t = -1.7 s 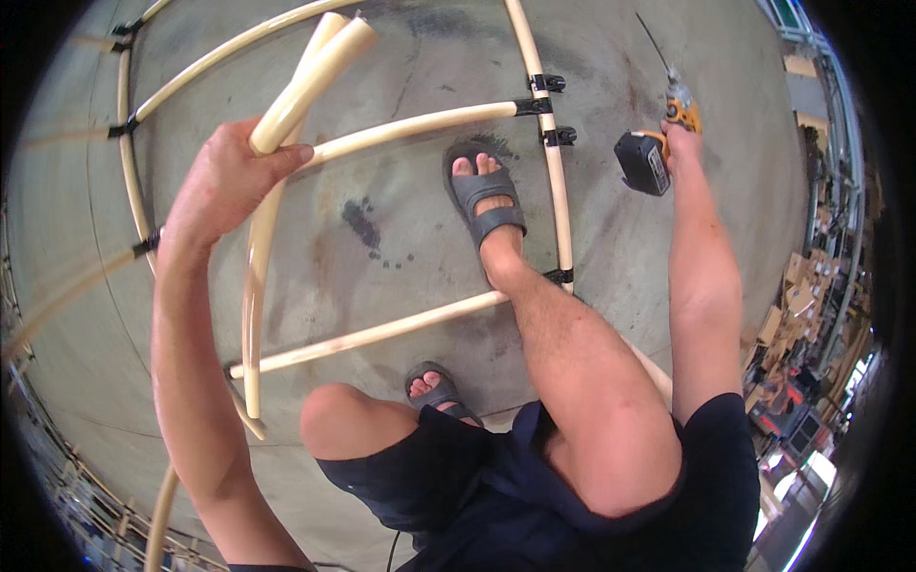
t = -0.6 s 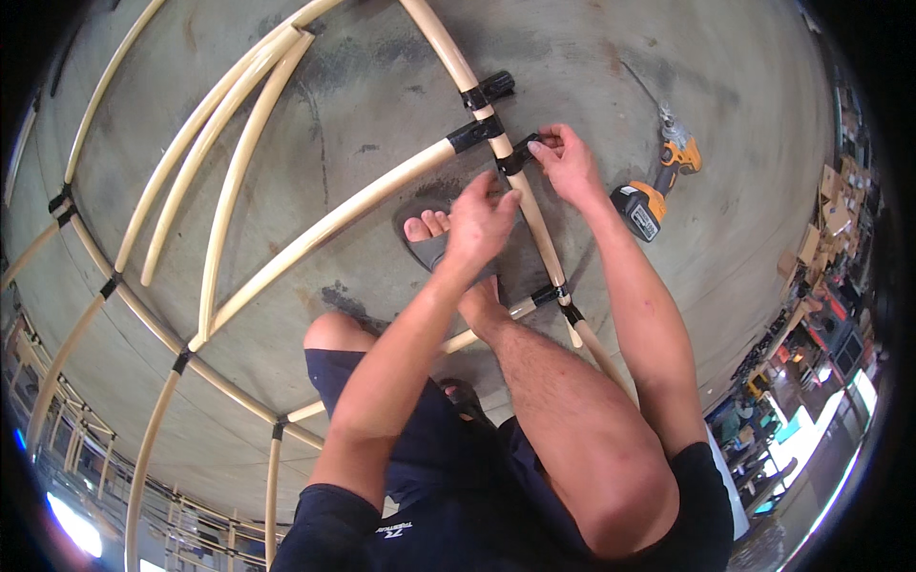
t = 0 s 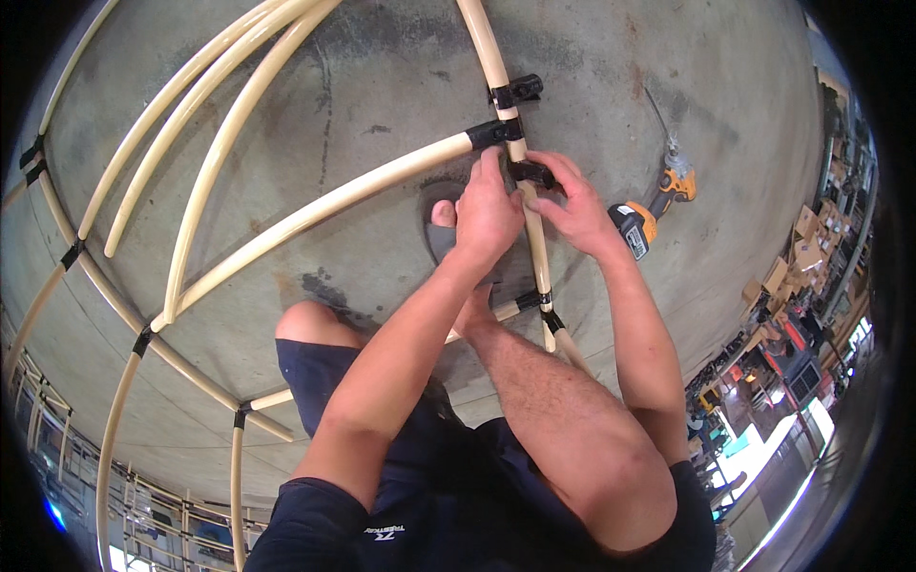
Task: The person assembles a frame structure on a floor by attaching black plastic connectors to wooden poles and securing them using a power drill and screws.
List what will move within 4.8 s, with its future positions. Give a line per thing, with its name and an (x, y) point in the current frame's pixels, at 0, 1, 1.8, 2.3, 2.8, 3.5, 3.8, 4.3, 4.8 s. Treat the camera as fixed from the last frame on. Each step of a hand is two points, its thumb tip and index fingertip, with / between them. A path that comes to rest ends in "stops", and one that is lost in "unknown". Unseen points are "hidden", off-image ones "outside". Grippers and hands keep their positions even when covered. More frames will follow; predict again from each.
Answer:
left hand: (520, 186)/(505, 160) (534, 167)/(525, 164) (522, 186)/(512, 168) (515, 172)/(518, 170) (518, 173)/(519, 172) (517, 175)/(518, 174) (511, 172)/(515, 172) stops
right hand: (538, 186)/(538, 158) (555, 184)/(552, 158) (569, 175)/(561, 153) (543, 162)/(537, 166) (543, 167)/(539, 166) (542, 162)/(537, 165) (537, 162)/(531, 155) (531, 162)/(525, 155) (534, 160)/(531, 165)

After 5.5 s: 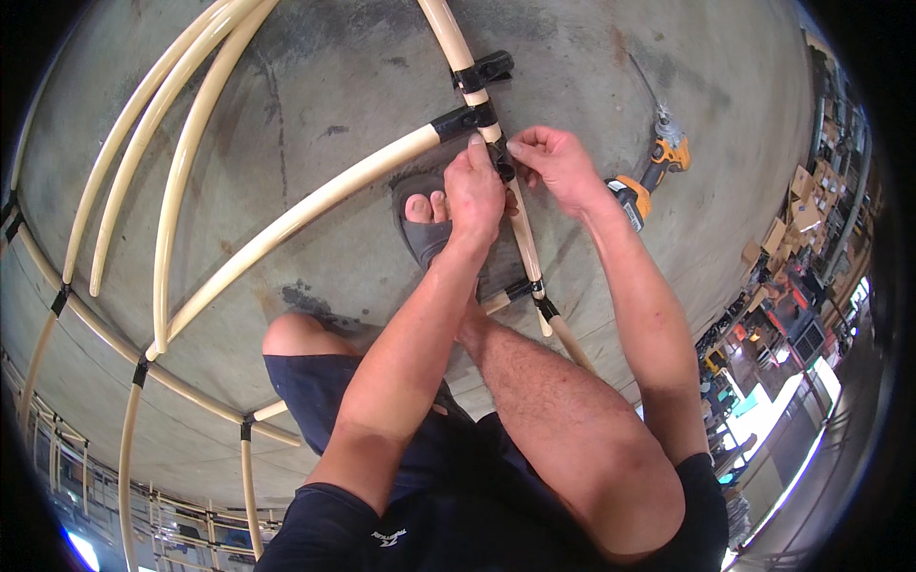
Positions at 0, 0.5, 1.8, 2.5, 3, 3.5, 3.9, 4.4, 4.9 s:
black clamp connector: (501, 159) (504, 157) (515, 131) (543, 140) (534, 153) (528, 136) (527, 146) (523, 149) (515, 152)
left hand: (472, 136)/(500, 164) (472, 136)/(502, 168) (484, 157)/(474, 151) (470, 150)/(468, 147) (478, 157)/(484, 135) (476, 158)/(490, 139) (476, 158)/(488, 137) (468, 148)/(492, 142) (465, 149)/(492, 144)
right hand: (509, 149)/(504, 148) (512, 149)/(506, 145) (529, 131)/(528, 120) (547, 155)/(546, 154) (543, 164)/(540, 157) (540, 139)/(531, 134) (544, 153)/(530, 148) (535, 169)/(524, 158) (529, 161)/(516, 146)

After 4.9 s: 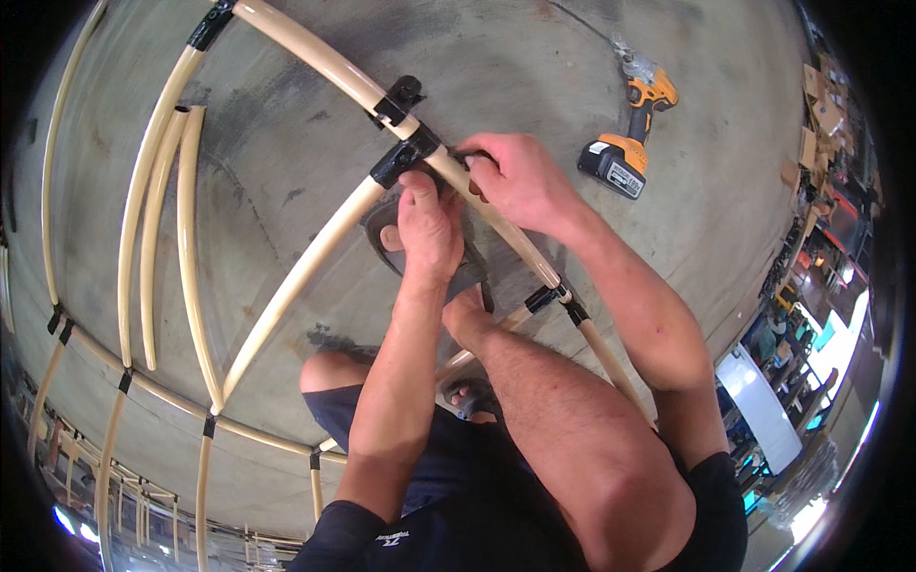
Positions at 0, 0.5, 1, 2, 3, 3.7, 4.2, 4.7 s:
black clamp connector: (462, 156) (459, 162) (474, 167) (482, 165) (473, 174) (482, 174) (475, 176) (481, 182)
left hand: (402, 174)/(443, 154) (451, 171)/(447, 153) (498, 166)/(451, 158) (446, 185)/(458, 171) (437, 179)/(463, 167) (452, 173)/(467, 154) (448, 178)/(466, 159) (458, 181)/(474, 161)
right hand: (476, 160)/(464, 148) (482, 150)/(472, 146) (500, 148)/(485, 141) (500, 169)/(477, 148) (474, 195)/(473, 149) (489, 189)/(467, 158) (491, 170)/(462, 156) (494, 180)/(473, 162)

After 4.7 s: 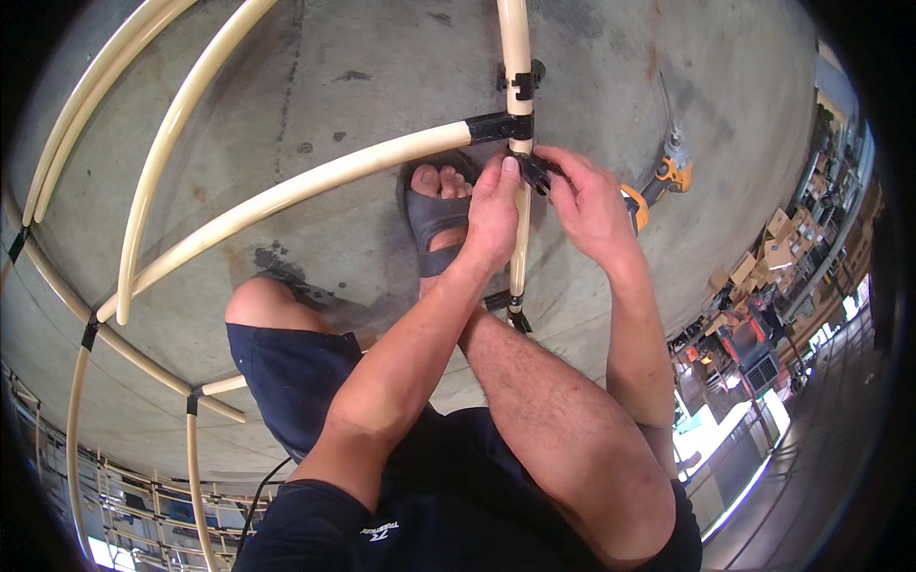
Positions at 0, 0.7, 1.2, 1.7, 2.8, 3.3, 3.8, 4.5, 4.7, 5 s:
black clamp connector: (534, 172) (531, 175) (536, 178) (536, 177) (518, 179) (512, 175) (522, 173) stops
left hand: (509, 159)/(526, 148) (506, 153)/(522, 142) (505, 156)/(524, 153) (506, 157)/(528, 157) (483, 147)/(511, 144) stops
right hand: (559, 178)/(545, 152) (557, 178)/(546, 156) (549, 193)/(544, 164) (524, 193)/(542, 162) (519, 194)/(529, 156) (544, 179)/(532, 160) (545, 172)/(536, 154) (538, 183)/(537, 159) (546, 177)/(536, 158) (548, 179)/(539, 160)

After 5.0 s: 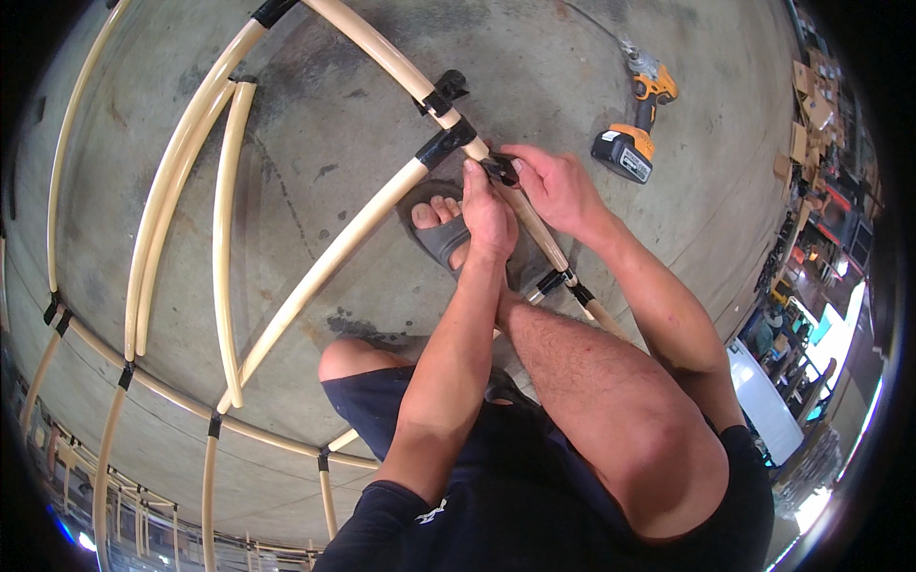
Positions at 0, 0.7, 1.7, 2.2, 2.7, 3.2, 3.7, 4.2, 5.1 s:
black clamp connector: (501, 169) (505, 171) (490, 147) (486, 145) (488, 172) (492, 168) (495, 164) (491, 167) (481, 167)
left hand: (467, 162)/(489, 143) (469, 162)/(493, 146) (484, 197)/(466, 174) (475, 158)/(488, 127) (492, 188)/(506, 156) (487, 183)/(503, 152) (491, 181)/(501, 148) (487, 184)/(500, 147) (481, 180)/(494, 146)
right hand: (520, 163)/(506, 150) (501, 185)/(501, 154) (488, 164)/(501, 140) (494, 162)/(503, 141) (506, 171)/(504, 151) (510, 158)/(502, 146) (507, 149)/(493, 142) (506, 148)/(492, 143) (497, 151)/(484, 149)

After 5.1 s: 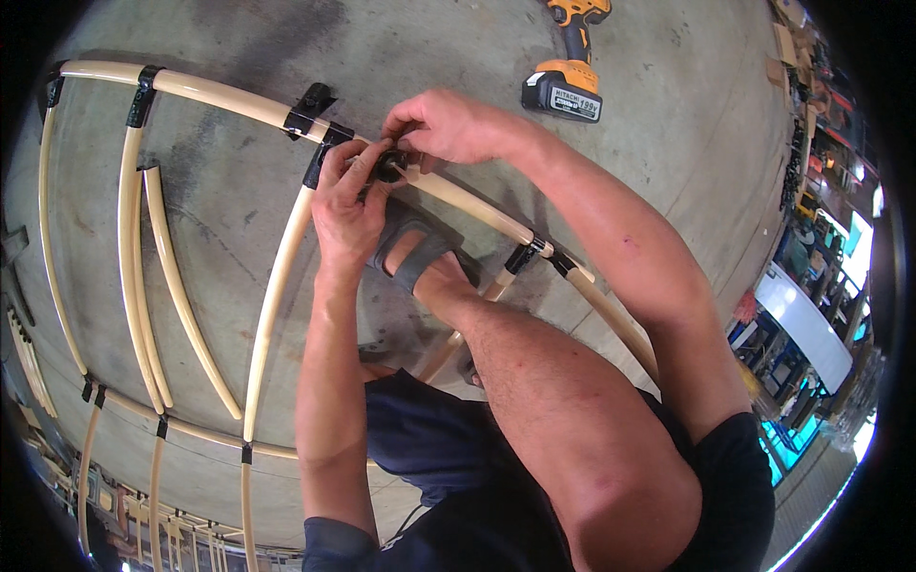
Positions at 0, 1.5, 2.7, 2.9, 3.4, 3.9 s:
black clamp connector: (389, 164) (399, 153) (408, 140) stops
left hand: (390, 180)/(388, 142) (390, 201)/(377, 190) (394, 160)/(392, 151) (399, 159)/(396, 151) (391, 160)/(399, 155) (391, 161)/(395, 156)
right hand: (405, 141)/(394, 143) (390, 171)/(405, 146) (403, 154)/(410, 130) stops

